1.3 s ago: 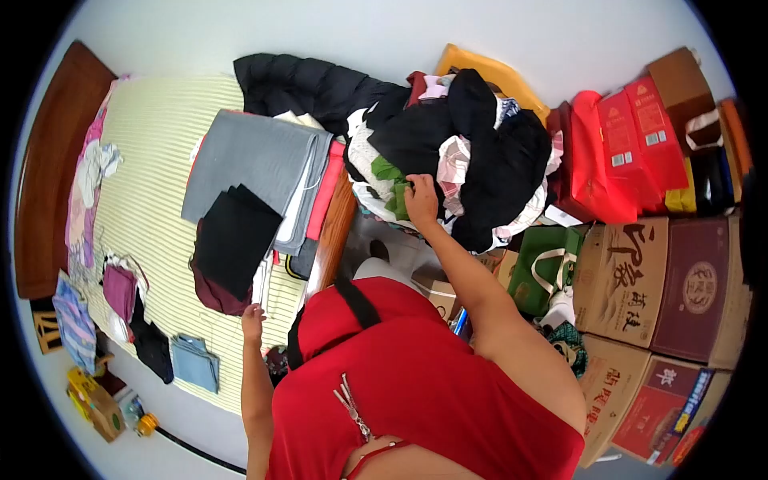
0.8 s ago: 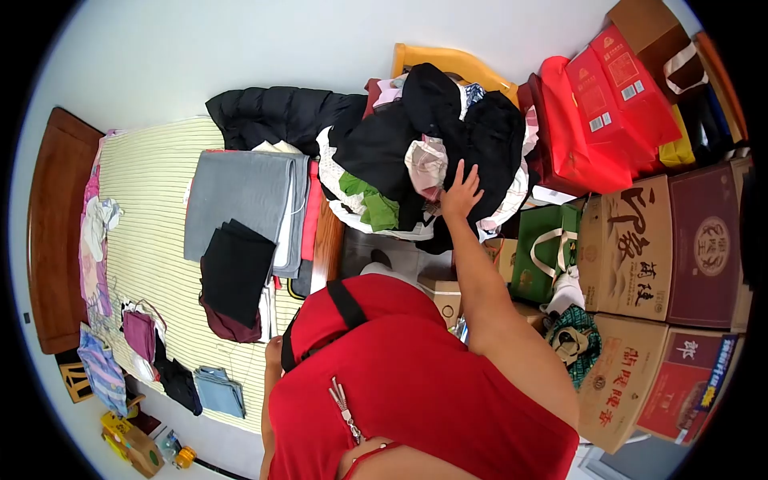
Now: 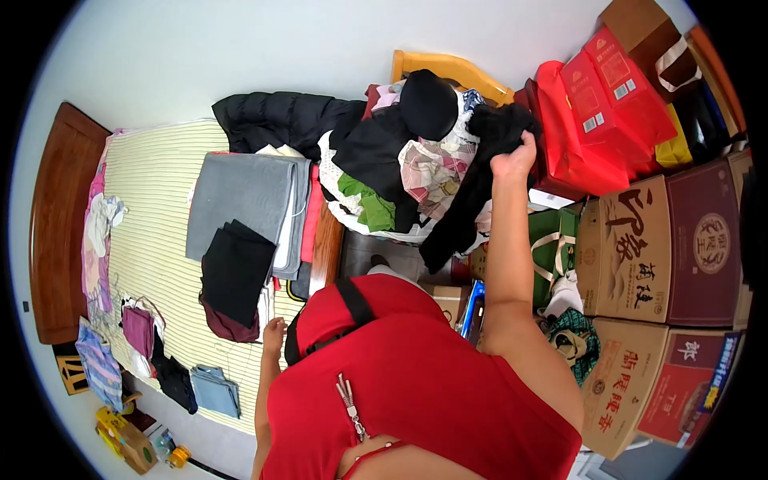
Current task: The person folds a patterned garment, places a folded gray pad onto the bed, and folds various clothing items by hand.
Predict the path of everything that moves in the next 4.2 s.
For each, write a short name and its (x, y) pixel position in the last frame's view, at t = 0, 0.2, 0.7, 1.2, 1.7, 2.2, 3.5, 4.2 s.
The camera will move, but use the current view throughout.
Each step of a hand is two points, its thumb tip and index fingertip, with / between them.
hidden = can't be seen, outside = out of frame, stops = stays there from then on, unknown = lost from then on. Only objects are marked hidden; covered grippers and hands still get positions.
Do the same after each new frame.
black fleece-lined pants: (490, 162) (452, 136) (278, 268) (257, 270) (254, 259) (248, 263) (277, 262) (271, 239)
left hand: (283, 320)/(285, 319) (286, 291)/(290, 291) (264, 277)/(246, 248) (248, 279)/(226, 254) (249, 264)/(230, 242) (246, 249)/(229, 233) (192, 284)/(183, 264) (177, 291)/(175, 283)
right hand: (521, 128)/(514, 114) (500, 110)/(472, 84) (291, 263)/(284, 264) (295, 284)/(280, 245) (270, 315)/(265, 282) (266, 328)/(260, 309) (305, 251)/(293, 234) (286, 144)/(275, 144)

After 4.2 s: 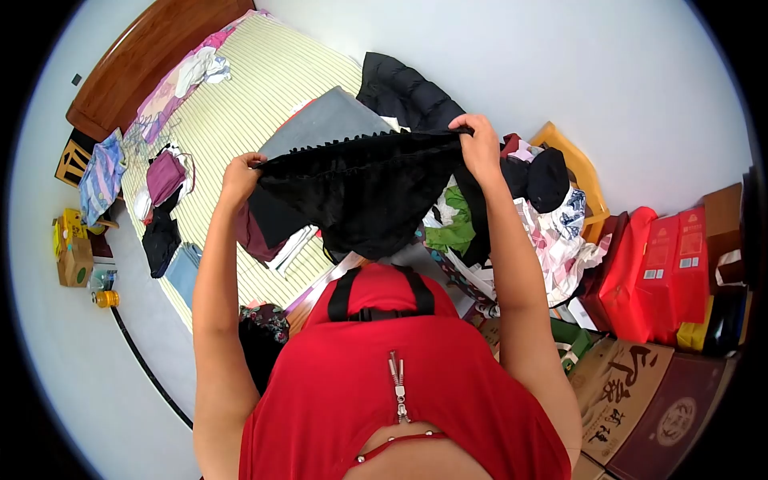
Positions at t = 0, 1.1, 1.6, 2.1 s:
black fleece-lined pants: (366, 192) (331, 154) (326, 173) (329, 159)
left hand: (261, 169)/(264, 162) (210, 122)/(222, 115) (199, 142)/(220, 134) (218, 102)/(228, 109)
right hand: (464, 133)/(456, 127) (458, 93)/(444, 88) (474, 120)/(446, 98) (442, 51)/(422, 60)

